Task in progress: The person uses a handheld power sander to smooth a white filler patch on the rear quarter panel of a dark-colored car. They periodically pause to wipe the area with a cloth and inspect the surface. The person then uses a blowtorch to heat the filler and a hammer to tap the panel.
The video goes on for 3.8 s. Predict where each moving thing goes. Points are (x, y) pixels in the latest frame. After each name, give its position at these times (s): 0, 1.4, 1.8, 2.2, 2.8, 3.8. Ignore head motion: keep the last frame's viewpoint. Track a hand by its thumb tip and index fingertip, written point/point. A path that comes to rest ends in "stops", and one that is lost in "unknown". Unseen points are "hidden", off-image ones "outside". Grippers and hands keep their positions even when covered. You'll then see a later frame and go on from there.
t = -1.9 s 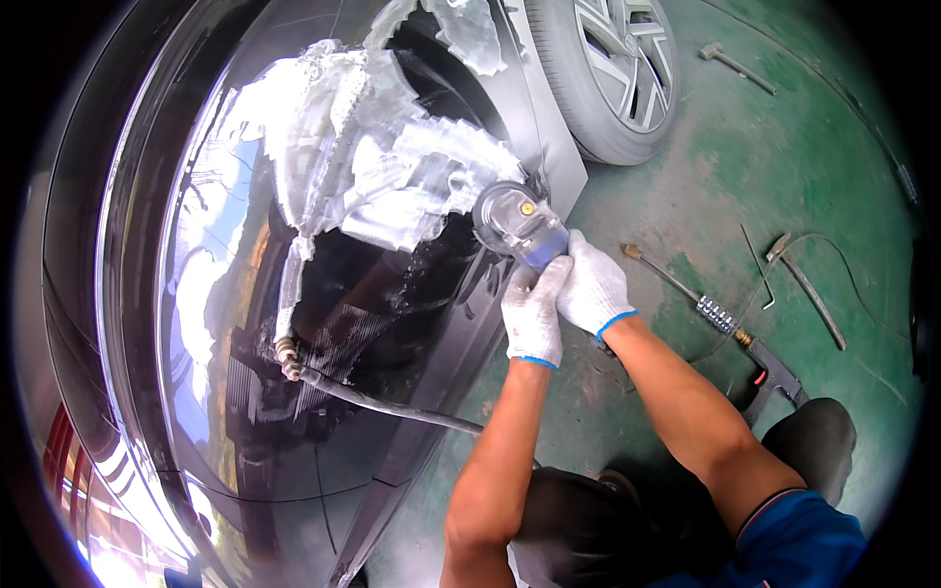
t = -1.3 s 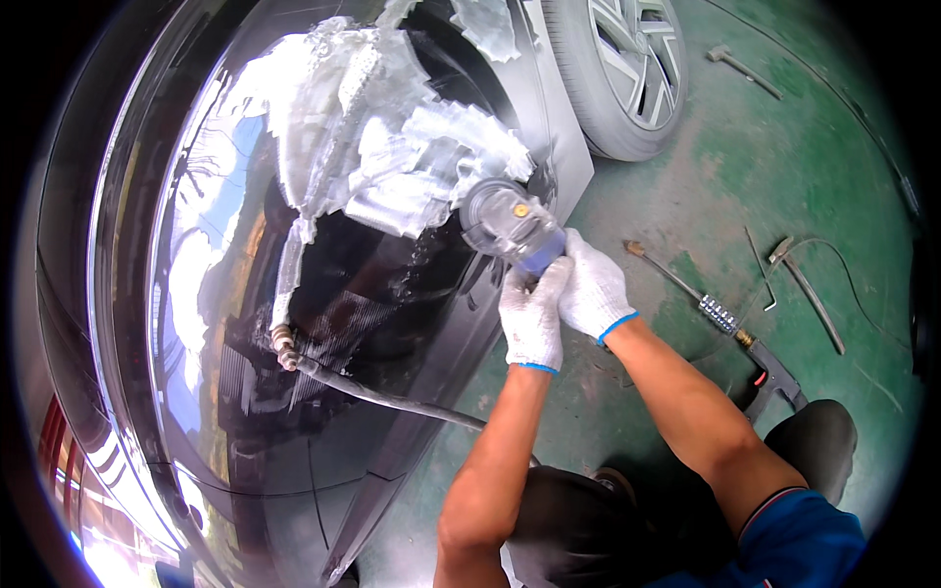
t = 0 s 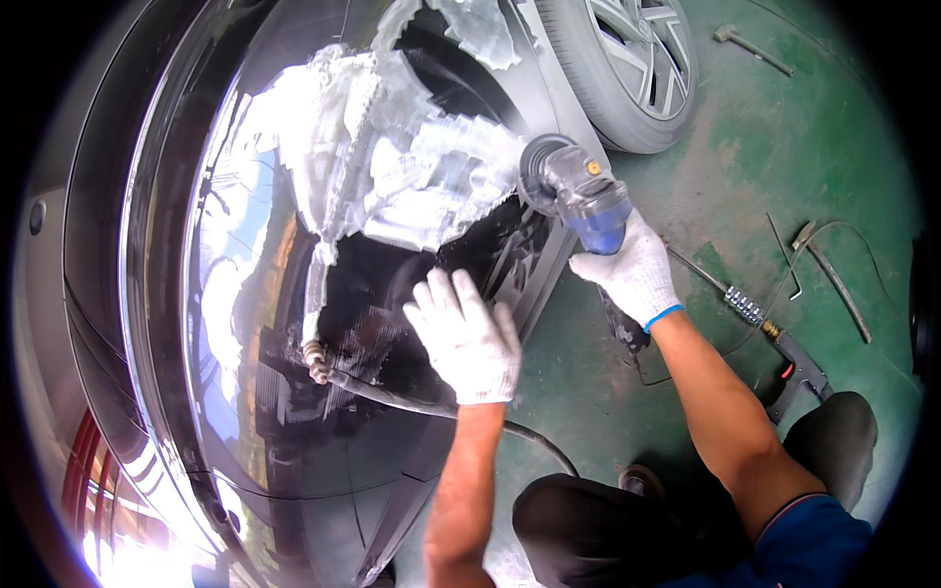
blue and gray angle grinder: (600, 223) (686, 164) (701, 160) (671, 181) (689, 168) (742, 149)
left hand: (501, 304)/(463, 271) (418, 245)/(359, 228) (428, 216)/(371, 189) (450, 206)/(402, 163) (501, 192)/(475, 138) (512, 173)/(494, 123)
right hand: (580, 256)/(604, 222) (656, 182)/(668, 170) (665, 178)/(678, 171) (640, 202)/(653, 186) (662, 187)/(673, 173) (716, 148)/(723, 150)

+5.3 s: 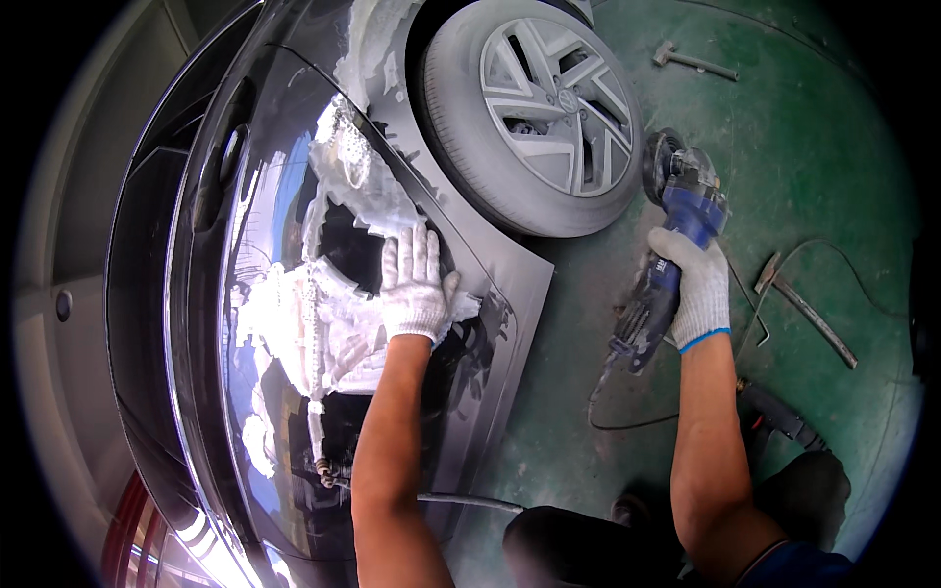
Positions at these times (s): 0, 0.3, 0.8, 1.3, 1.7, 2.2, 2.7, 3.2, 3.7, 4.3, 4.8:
blue and gray angle grinder: (690, 225) (688, 229) (681, 234) (667, 244) (675, 247) (700, 230) (675, 256) (518, 302) (423, 315) (393, 330) (400, 365)
left hand: (455, 269)/(425, 227) (461, 241)/(422, 203) (458, 289)/(426, 254) (455, 280)/(423, 241) (441, 205)/(390, 171) (641, 366)/(624, 305) (654, 388)/(662, 350) (533, 325)/(526, 296) (427, 314)/(429, 297) (403, 343)/(409, 336) (397, 351)/(399, 349)
right hand: (656, 232)/(667, 229) (653, 236)/(662, 234) (653, 244)/(663, 242) (639, 256)/(652, 250) (648, 256)/(659, 253) (673, 237)/(680, 235) (656, 261)/(661, 263) (513, 326)/(524, 285) (425, 324)/(428, 291) (410, 357)/(401, 323) (417, 369)/(404, 346)

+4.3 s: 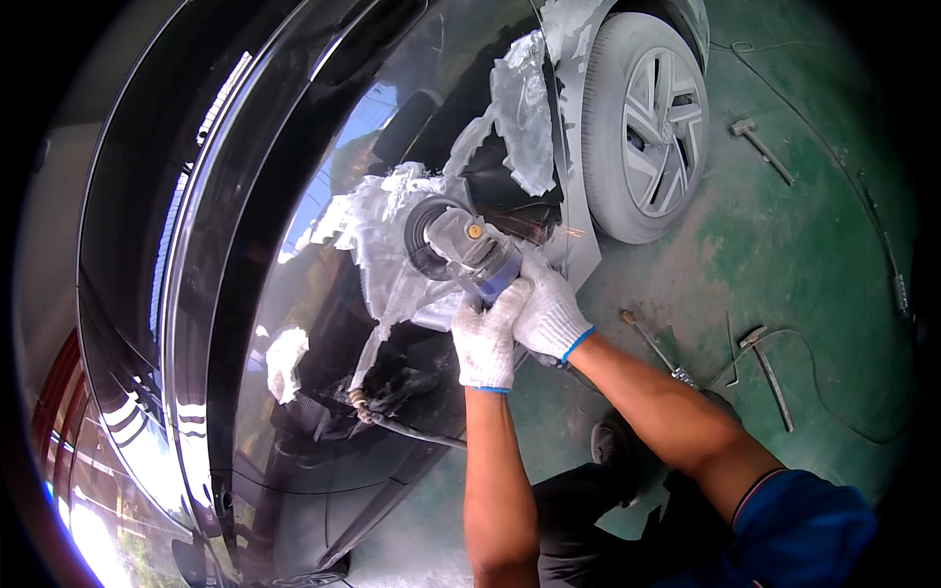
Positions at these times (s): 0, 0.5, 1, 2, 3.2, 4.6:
blue and gray angle grinder: (497, 270) (491, 307) (499, 312) (490, 328) (484, 253) (434, 213)
left hand: (522, 290)/(505, 281) (519, 298)/(499, 292) (531, 297)/(507, 296) (506, 342)/(488, 332) (515, 256)/(503, 234) (437, 225)/(445, 204)
right hand: (503, 302)/(503, 266) (498, 314)/(488, 286) (517, 294)/(495, 288) (488, 344)/(481, 321) (510, 267)/(521, 235) (455, 244)/(467, 208)

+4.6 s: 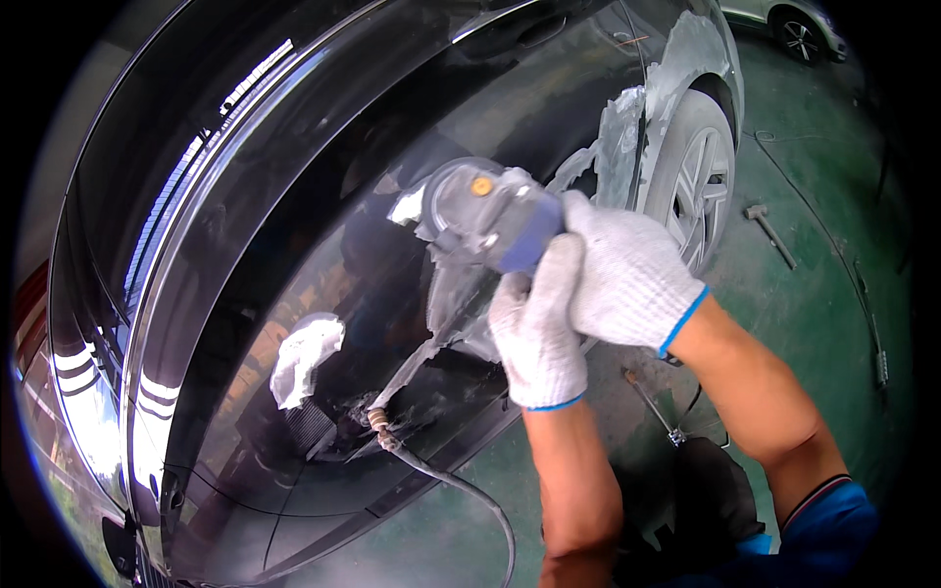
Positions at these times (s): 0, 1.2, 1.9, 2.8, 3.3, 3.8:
blue and gray angle grinder: (529, 232) (583, 243) (587, 245) (560, 272) (578, 266) (614, 247)
left hand: (545, 244)/(533, 227) (613, 243)/(603, 237) (617, 252)/(607, 239) (597, 278)/(567, 271) (611, 263)/(591, 263) (643, 250)/(631, 251)
right hand: (547, 270)/(561, 237) (601, 270)/(619, 246) (617, 276)/(625, 247) (554, 307)/(565, 273) (589, 292)/(602, 268) (626, 281)/(639, 254)

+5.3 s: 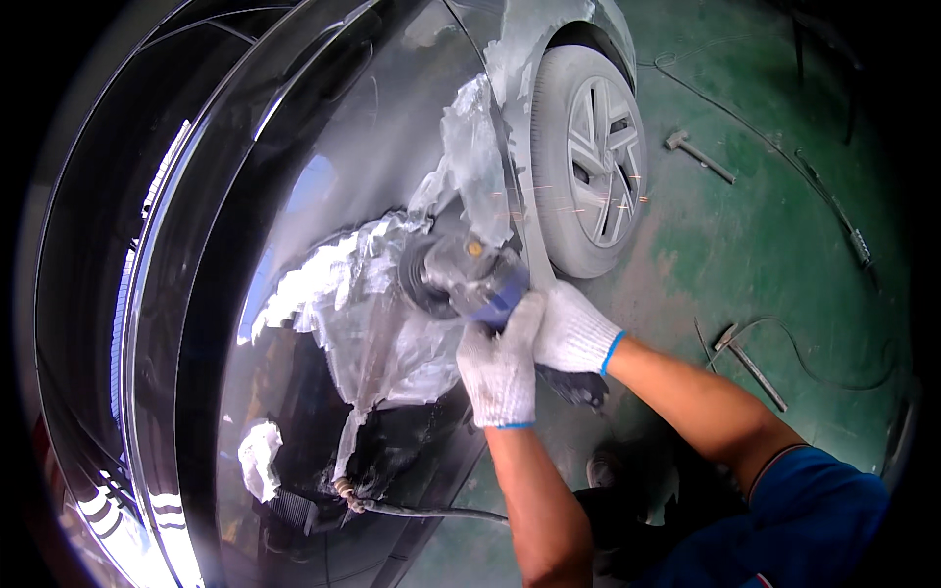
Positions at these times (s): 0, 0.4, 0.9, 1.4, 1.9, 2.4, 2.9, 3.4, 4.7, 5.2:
blue and gray angle grinder: (498, 293) (516, 291) (485, 283) (492, 271) (506, 215) (501, 237) (508, 312) (516, 280) (491, 299) (552, 298)
left hand: (532, 296)/(514, 299) (540, 295)/(531, 293) (521, 281)/(502, 276) (536, 278)/(503, 277) (555, 297)/(493, 296) (509, 318)/(472, 322) (528, 317)/(503, 312) (534, 294)/(530, 283) (504, 313)/(493, 292) (560, 313)/(553, 310)
right hand: (505, 329)/(509, 297) (527, 322)/(537, 292) (498, 309)/(495, 276) (498, 305)/(487, 258) (498, 266)/(496, 249) (497, 292)/(494, 254) (511, 335)/(519, 300) (531, 296)/(543, 272) (503, 321)/(516, 288) (549, 320)/(567, 289)

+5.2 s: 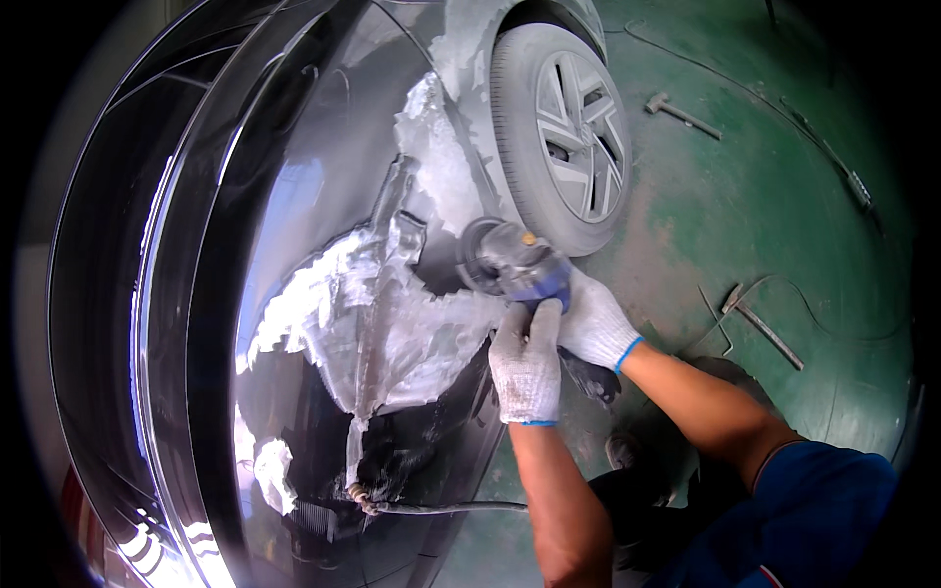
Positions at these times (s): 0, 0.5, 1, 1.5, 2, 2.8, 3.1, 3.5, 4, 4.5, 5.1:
blue and gray angle grinder: (545, 284) (678, 281) (718, 300) (739, 304) (748, 305) (740, 307) (751, 302) (736, 308) (747, 261) (804, 244) (808, 283)
left hand: (553, 298)/(548, 296) (434, 154)/(387, 109) (490, 304)/(482, 257) (480, 305)/(470, 254) (488, 291)/(469, 245) (500, 238)/(470, 192) (660, 366)/(643, 316) (713, 404)/(725, 374) (682, 398)/(686, 364) (619, 473)/(608, 461) (576, 400)/(561, 374)
right hand: (545, 305)/(562, 272) (654, 306)/(669, 285) (699, 316)/(709, 301) (722, 312)/(728, 306) (734, 310)/(736, 308) (726, 315)/(729, 315) (737, 311)/(736, 309) (724, 319)/(725, 320) (735, 279)/(739, 272) (806, 269)/(809, 250) (769, 380)/(771, 384)

